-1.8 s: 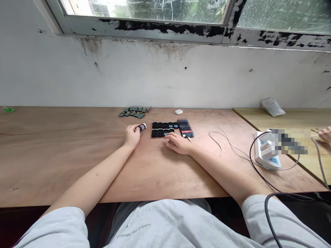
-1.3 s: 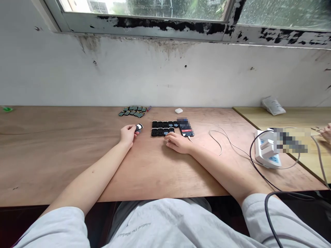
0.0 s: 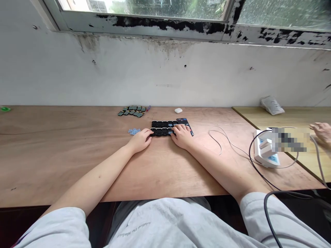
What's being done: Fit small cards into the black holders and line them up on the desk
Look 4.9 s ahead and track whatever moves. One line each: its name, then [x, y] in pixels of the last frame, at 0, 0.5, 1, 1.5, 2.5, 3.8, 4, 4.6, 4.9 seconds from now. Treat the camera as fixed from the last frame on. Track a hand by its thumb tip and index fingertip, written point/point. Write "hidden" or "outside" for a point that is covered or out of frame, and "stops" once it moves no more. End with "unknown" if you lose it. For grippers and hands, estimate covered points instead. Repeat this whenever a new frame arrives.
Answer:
black plastic holder: [175, 123] [175, 123] [170, 133] [165, 144] [163, 143] [147, 123] [149, 123] [153, 123] [154, 124]
left hand: [151, 138]/[155, 134] [149, 135]/[152, 132] [148, 135]/[152, 133] [149, 135]/[153, 134] [159, 145]/[164, 143] [148, 125]/[148, 127] [150, 125]/[150, 127] [154, 127]/[154, 126] [154, 128]/[155, 125]
right hand: [171, 134]/[170, 131] [168, 134]/[170, 128] [168, 136]/[171, 135] [165, 151]/[164, 148] [167, 146]/[162, 142] [168, 145]/[164, 144] [167, 145]/[164, 144] [171, 136]/[173, 135] [170, 135]/[174, 135]

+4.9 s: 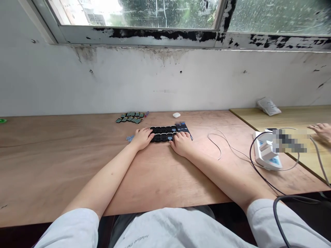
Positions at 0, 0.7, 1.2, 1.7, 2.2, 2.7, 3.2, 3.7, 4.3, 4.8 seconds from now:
black plastic holder: hidden hidden hidden [162, 154] [161, 151] [146, 134] [135, 132] [148, 138] [153, 139] [153, 139]
black plastic holder: [173, 129] [174, 129] [174, 129] [174, 129] [174, 129] [174, 129] [174, 129] [174, 129] [174, 128] [170, 136]
left hand: [153, 134]/[153, 131] [151, 132]/[150, 134] [150, 132]/[150, 134] [151, 134]/[152, 135] [162, 155]/[166, 149] [144, 137]/[148, 133] [134, 132]/[136, 130] [149, 142]/[151, 140] [149, 141]/[153, 138] [147, 139]/[150, 138]
right hand: [170, 141]/[173, 141] [168, 142]/[172, 142] [166, 151]/[169, 153] [165, 161]/[164, 155] [165, 153]/[164, 152] [166, 150]/[163, 145] [168, 150]/[165, 149] [168, 149]/[166, 150] [166, 138]/[169, 131] [168, 142]/[173, 140]

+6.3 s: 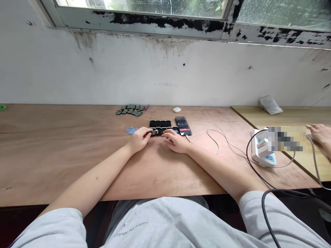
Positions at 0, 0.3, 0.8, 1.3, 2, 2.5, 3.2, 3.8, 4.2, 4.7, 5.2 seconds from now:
black plastic holder: [176, 130] [176, 130] [176, 130] [176, 130] hidden hidden [158, 148] [159, 144] [160, 143] [161, 140] [140, 122]
black plastic holder: [154, 132] [138, 127] [145, 124] [147, 122] [153, 123] stops
left hand: [150, 133]/[153, 131] [135, 126]/[137, 125] [145, 126]/[146, 125] [149, 124]/[148, 126] [153, 127]/[154, 124] [152, 126]/[153, 125] [155, 132]/[157, 131] [160, 150]/[163, 144] [159, 147]/[164, 142] [158, 143]/[160, 142] [137, 125]/[138, 124]
right hand: [165, 143]/[161, 137] [165, 145]/[162, 144] [165, 144]/[162, 144] [165, 144]/[162, 144] [169, 134]/[172, 133] [166, 135]/[171, 136] [163, 149]/[160, 147] [164, 147]/[162, 146] [163, 146]/[162, 145] [163, 142]/[162, 140] [164, 141]/[161, 137]

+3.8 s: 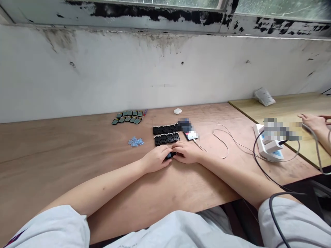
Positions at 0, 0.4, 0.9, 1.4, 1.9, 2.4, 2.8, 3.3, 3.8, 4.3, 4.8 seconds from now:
black plastic holder: [164, 140] [164, 140] [164, 140] [164, 140] [164, 140] [164, 140] [166, 140] [169, 138] stops
black plastic holder: [170, 138] [170, 138] [170, 138] [170, 138] [170, 138] [170, 138] [173, 139] [176, 138] stops
black plastic holder: [176, 137] [176, 137] [176, 137] [176, 137] [176, 137] [176, 137] [178, 136] [181, 135] [183, 137] stops
black plastic holder: [170, 155] [171, 153] [173, 149] [146, 133] [137, 135] [154, 142] [157, 143] [159, 142] stops
black plastic holder: [158, 141] [158, 141] [158, 141] [158, 141] [158, 141] [158, 141] [160, 140] [163, 140] stops
black plastic holder: [178, 127] [178, 127] [178, 127] [178, 127] [178, 127] [178, 127] [178, 127] [178, 127] [178, 127] [179, 127] [182, 134]
left hand: [171, 160]/[174, 153] [170, 157]/[174, 151] [168, 154]/[170, 152] [142, 137]/[142, 135] [133, 134]/[134, 135] [153, 144]/[152, 145] [157, 146]/[157, 145] [158, 147]/[160, 143] [148, 141]/[150, 138] [141, 141]/[142, 139] [140, 140]/[140, 141]
right hand: [174, 156]/[172, 155] [173, 155]/[172, 154] [174, 152]/[172, 150] [174, 150]/[171, 147] [175, 150]/[172, 150] [178, 148]/[176, 150] [177, 148]/[176, 150] [180, 138]/[180, 137] [179, 137]/[180, 136] [176, 138]/[176, 133] [178, 143]/[180, 142]

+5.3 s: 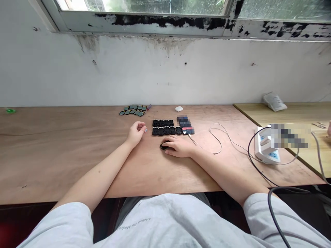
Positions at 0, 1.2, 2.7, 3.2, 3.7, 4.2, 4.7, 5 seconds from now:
black plastic holder: [163, 146] [165, 142] [164, 142] [164, 142] [165, 142] [150, 121] [152, 121] [155, 122]
small blue card: [145, 130] [163, 139] [163, 143] [163, 142] [164, 142] [149, 121] [153, 122] [155, 123]
left hand: [146, 127]/[145, 125] [163, 140]/[165, 140] [161, 146]/[166, 143] [161, 145]/[167, 144] [163, 144]/[165, 144] [148, 125]/[149, 125] [152, 125]/[152, 125] [152, 127]/[155, 123]
right hand: [166, 151]/[162, 147] [168, 145]/[168, 144] [168, 145]/[169, 145] [168, 145]/[169, 145] [167, 145]/[168, 144] [171, 138]/[169, 135] [175, 135]/[174, 133] [176, 135]/[176, 132]

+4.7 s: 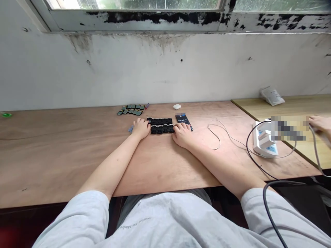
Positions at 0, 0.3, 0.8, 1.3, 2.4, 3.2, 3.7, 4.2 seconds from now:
small blue card: hidden hidden [139, 129] [140, 131] [158, 137] [160, 140] stops
left hand: [149, 124]/[149, 124] [150, 126]/[153, 122] [138, 129]/[137, 127] [139, 130]/[139, 130] [157, 137]/[157, 137] [159, 145]/[164, 141] stops
right hand: [174, 133]/[172, 132] [174, 133]/[174, 130] [171, 135]/[173, 134] [166, 147]/[164, 144] [167, 144]/[164, 141] stops

